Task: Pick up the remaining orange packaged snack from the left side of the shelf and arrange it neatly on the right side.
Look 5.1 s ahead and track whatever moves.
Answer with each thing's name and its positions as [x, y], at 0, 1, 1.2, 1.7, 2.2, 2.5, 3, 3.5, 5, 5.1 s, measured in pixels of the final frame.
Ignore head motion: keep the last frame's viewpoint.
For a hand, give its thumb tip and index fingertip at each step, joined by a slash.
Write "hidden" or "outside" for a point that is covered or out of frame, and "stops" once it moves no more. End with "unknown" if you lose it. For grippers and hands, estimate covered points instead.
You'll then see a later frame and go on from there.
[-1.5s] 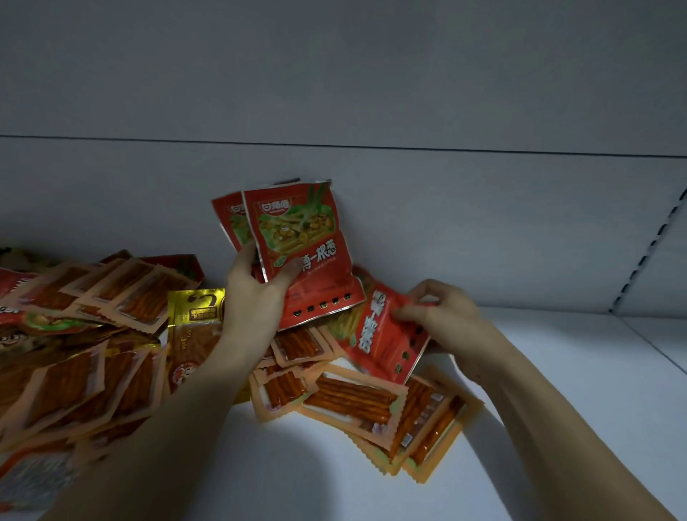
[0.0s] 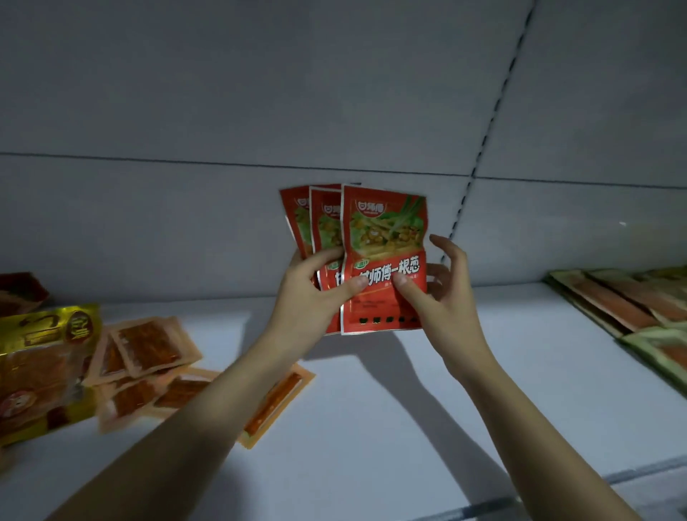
red snack bag: [383, 258] [568, 314] [574, 305] [571, 303] [592, 316] stops
red snack bag: [327, 238] [433, 314] [441, 318] [465, 313] [466, 306] [447, 306] [467, 305] [465, 307] [476, 300] [476, 300]
red snack bag: [298, 223] [499, 306] [515, 307] [541, 301] [544, 305] [526, 350] [510, 345] [517, 351] outside outside
left hand: [366, 273]/[355, 248] [503, 327]/[489, 309] [512, 330]/[504, 312] [536, 320]/[526, 304] [539, 313]/[497, 288] [492, 341]/[459, 310] [469, 336]/[446, 311] [475, 349]/[455, 318] [572, 355]/[552, 330] [572, 348]/[566, 332]
right hand: [399, 270]/[431, 232] [561, 331]/[550, 317] [569, 326]/[560, 309] [573, 327]/[561, 310] [562, 320]/[559, 296] [548, 305]/[542, 287] [528, 342]/[516, 324] [530, 347]/[523, 320] [655, 412]/[622, 377] [662, 401]/[626, 370]

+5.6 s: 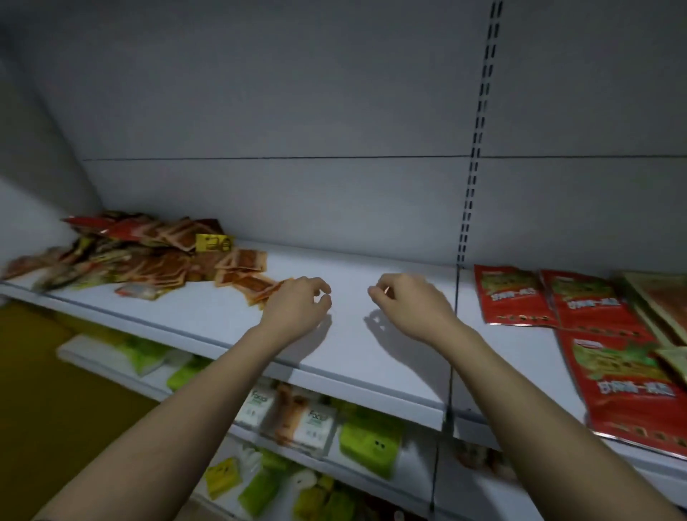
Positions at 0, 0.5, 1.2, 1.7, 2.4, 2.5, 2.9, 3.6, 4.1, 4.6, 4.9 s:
orange snack stick packet: hidden [227, 256] [228, 257] [223, 252] [222, 259] [225, 260] [222, 252] [215, 247] [224, 253] stops
orange snack stick packet: hidden [248, 287] [248, 287] [248, 287] [257, 262] [251, 261] [240, 262] [232, 259] stops
orange snack stick packet: hidden hidden hidden hidden [207, 274] [207, 274] [207, 274] [224, 249] [205, 250] [201, 249] [198, 250]
left hand: [326, 294]/[330, 292] [216, 281]/[223, 280] [206, 251]/[213, 248] [224, 257]/[215, 239] [222, 259]/[228, 253] [225, 259]/[233, 255] [236, 269]/[233, 252] [232, 262]/[232, 253] [236, 276]/[225, 238] [234, 269]/[227, 246] [232, 265]/[230, 244]
right hand: [373, 287]/[380, 304] [262, 273]/[261, 284] [250, 263]/[260, 264] [239, 256]/[242, 258] [264, 251]/[263, 249] [260, 255]/[261, 252] [262, 256]/[266, 260] [282, 255]/[278, 250] [288, 260]/[302, 261] [290, 284]/[292, 276] [300, 283]/[289, 284]

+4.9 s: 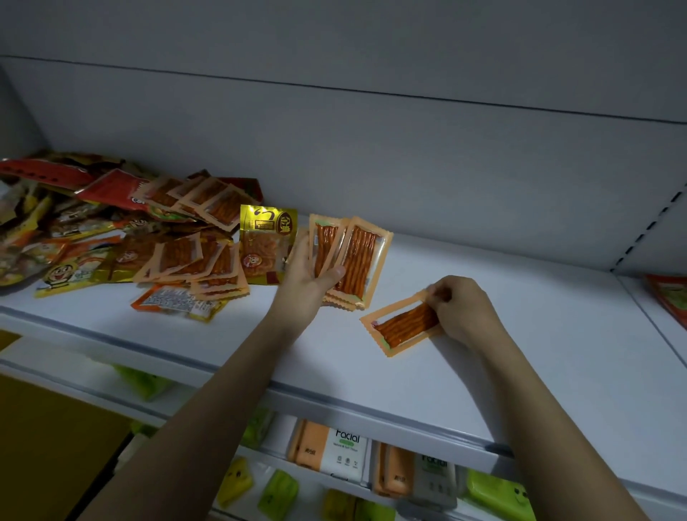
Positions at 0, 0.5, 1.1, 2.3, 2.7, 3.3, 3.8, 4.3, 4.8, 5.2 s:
orange snack stick packet: [324, 245] [329, 247] [438, 260] hidden outside hidden outside outside outside outside
orange snack stick packet: [340, 256] hidden hidden hidden hidden hidden outside outside outside outside
orange snack stick packet: [360, 263] [354, 267] [482, 272] hidden hidden hidden outside outside outside outside
orange snack stick packet: [406, 323] [386, 298] [503, 312] hidden hidden hidden outside outside outside outside
left hand: [341, 267]/[332, 233] [351, 273]/[346, 238] [487, 304]/[463, 250] unknown
right hand: [435, 294]/[425, 298] [418, 249]/[412, 259] [544, 261]/[571, 259] unknown

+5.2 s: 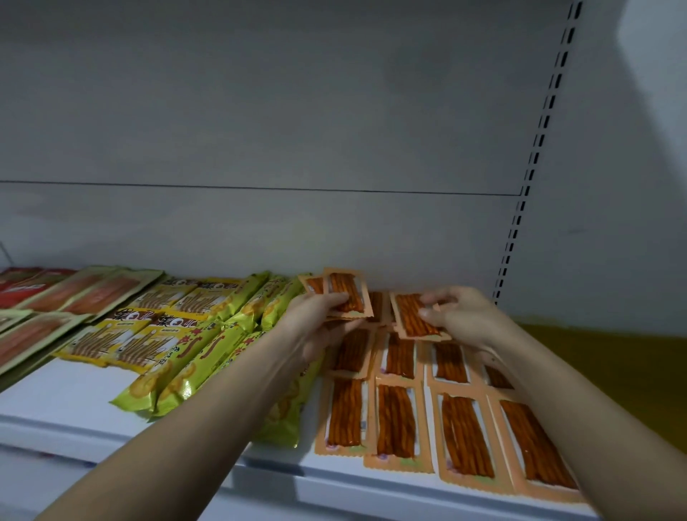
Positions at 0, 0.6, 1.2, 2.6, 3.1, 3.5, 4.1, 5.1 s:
orange snack stick packet: [315, 286] [321, 291] [374, 305] [506, 364] [513, 360] hidden hidden hidden
orange snack stick packet: [347, 292] [358, 298] [453, 316] [450, 355] hidden hidden hidden hidden
orange snack stick packet: [418, 316] [400, 307] hidden hidden hidden hidden hidden hidden
left hand: [350, 299]/[354, 297] [360, 308]/[360, 304] [379, 309]/[382, 306] [400, 364]/[407, 347] [335, 338]/[332, 324] [13, 377]/[17, 390] outside outside
right hand: [416, 312]/[417, 301] [396, 306]/[403, 312] [461, 318]/[457, 303] [498, 355]/[500, 345] [364, 325]/[362, 336] [58, 382]/[84, 394] outside outside

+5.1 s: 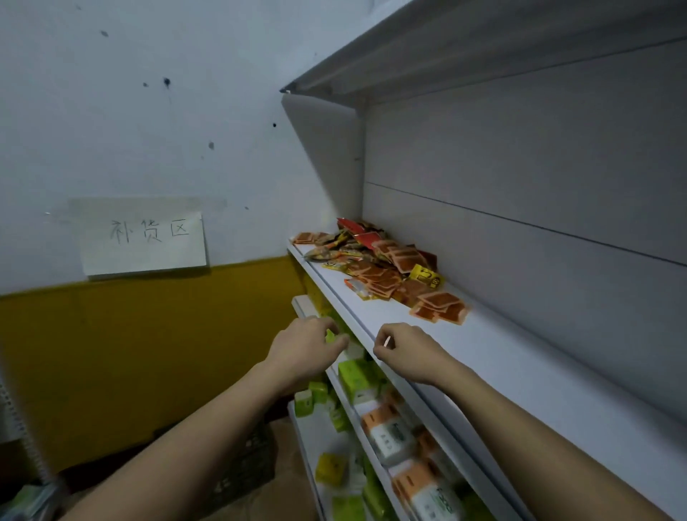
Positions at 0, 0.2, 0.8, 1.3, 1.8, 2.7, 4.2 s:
orange snack stick packet: hidden hidden [365, 264] [371, 270] [361, 255] [356, 262] [349, 248]
orange snack stick packet: hidden hidden hidden hidden [368, 274] [378, 273] [348, 254]
left hand: [351, 330]/[340, 330] [328, 310]/[324, 312] [352, 266]/[355, 266] [360, 263]/[365, 263] [354, 253]/[357, 247] [354, 261]/[361, 248] [353, 258]/[357, 253]
right hand: [375, 344]/[375, 351] [343, 314]/[341, 321] [377, 265]/[376, 267] [374, 271]/[381, 270] [365, 259]/[366, 258] [378, 266]/[394, 263] [388, 252]/[386, 257]

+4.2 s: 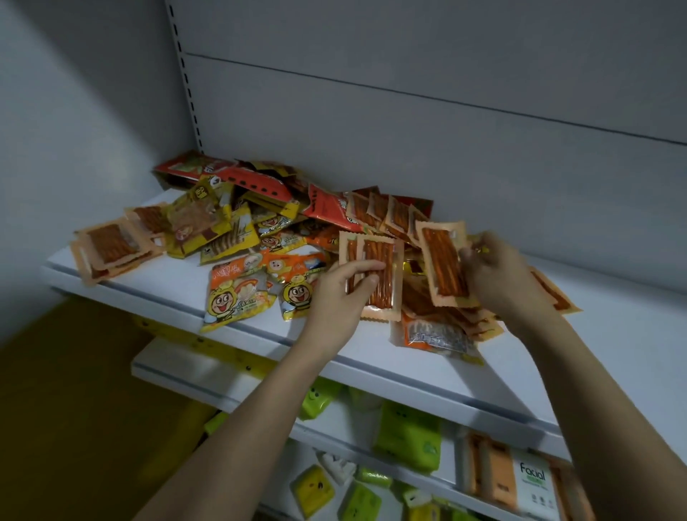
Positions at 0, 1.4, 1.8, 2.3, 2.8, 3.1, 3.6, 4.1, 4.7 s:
orange snack stick packet: [350, 256] [353, 264] [344, 266] [467, 334] outside outside outside outside hidden
orange snack stick packet: [379, 276] [368, 269] [491, 347] outside outside hidden outside hidden hidden
orange snack stick packet: [447, 263] [390, 289] [373, 279] [504, 368] outside hidden outside hidden hidden
orange snack stick packet: hidden [476, 253] [408, 285] [563, 401] hidden hidden hidden hidden hidden
left hand: [373, 275]/[387, 263] [389, 289]/[372, 247] [381, 281]/[362, 245] [502, 355]/[506, 313] outside unknown
right hand: [467, 242]/[462, 253] [480, 256]/[463, 261] [406, 285]/[408, 284] [553, 391]/[566, 378] unknown

